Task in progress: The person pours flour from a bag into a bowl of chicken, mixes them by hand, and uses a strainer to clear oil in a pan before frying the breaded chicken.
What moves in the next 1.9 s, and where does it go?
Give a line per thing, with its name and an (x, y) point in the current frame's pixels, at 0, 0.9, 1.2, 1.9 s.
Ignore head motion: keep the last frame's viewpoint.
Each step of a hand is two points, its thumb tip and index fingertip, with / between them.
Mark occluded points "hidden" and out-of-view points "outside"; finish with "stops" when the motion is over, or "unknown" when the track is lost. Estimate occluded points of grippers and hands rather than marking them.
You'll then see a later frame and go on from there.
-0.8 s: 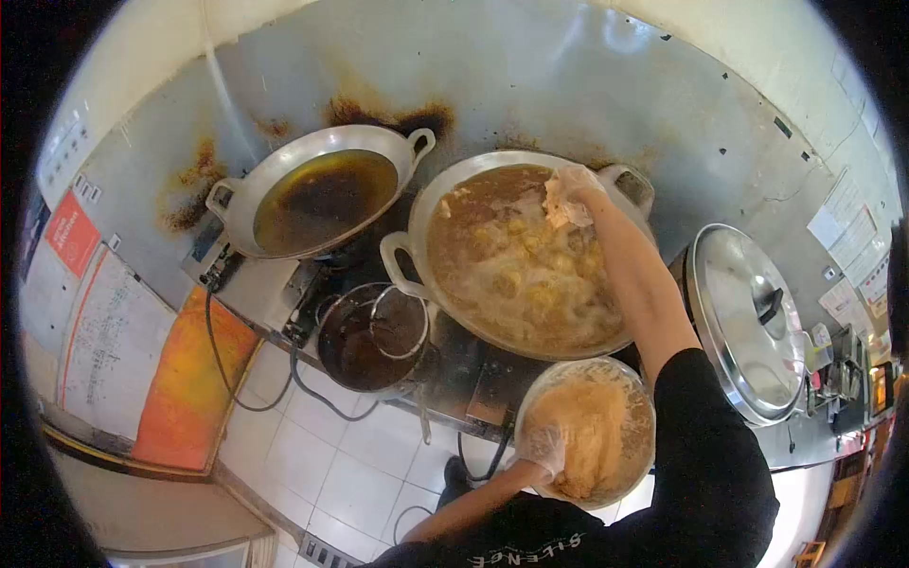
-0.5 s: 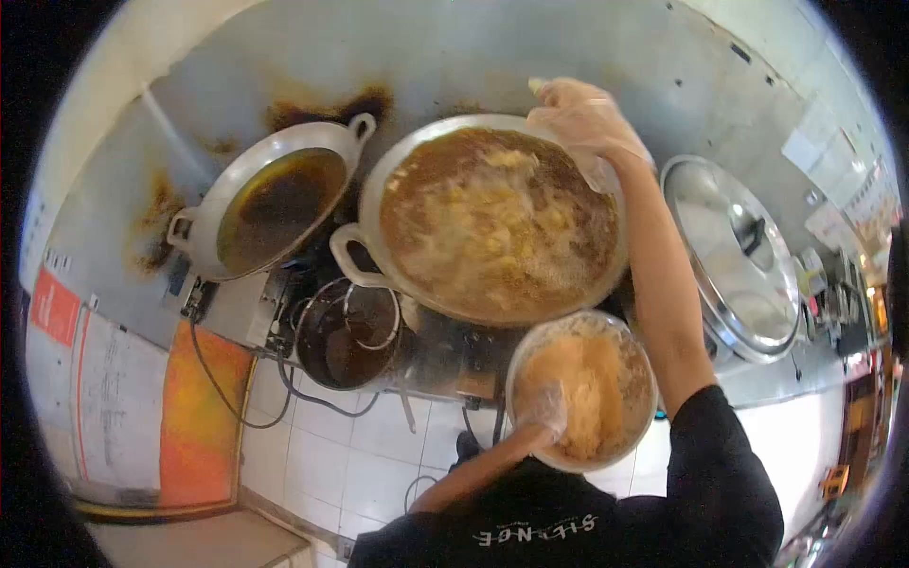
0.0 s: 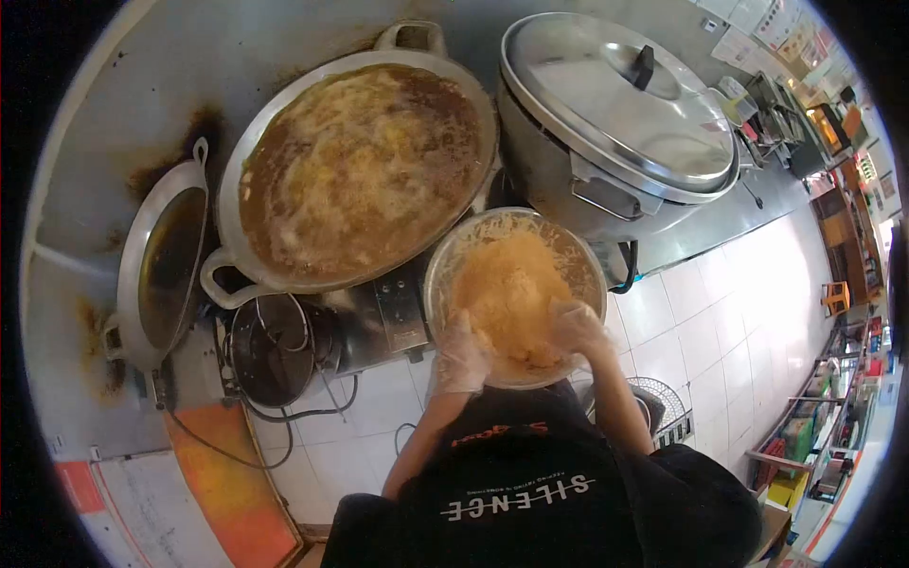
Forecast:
breaded chicken piece: (480, 341) (486, 334) (481, 325) (498, 316)
breaded chicken piece: hidden (517, 284) (528, 314) (522, 311)
left hand: (490, 335)/(472, 319) (491, 332)/(479, 324) (490, 325)/(477, 323) (509, 331)/(492, 308)
right hand: (548, 331)/(554, 320) (525, 311)/(544, 295) (527, 320)/(551, 301) (520, 328)/(520, 299)

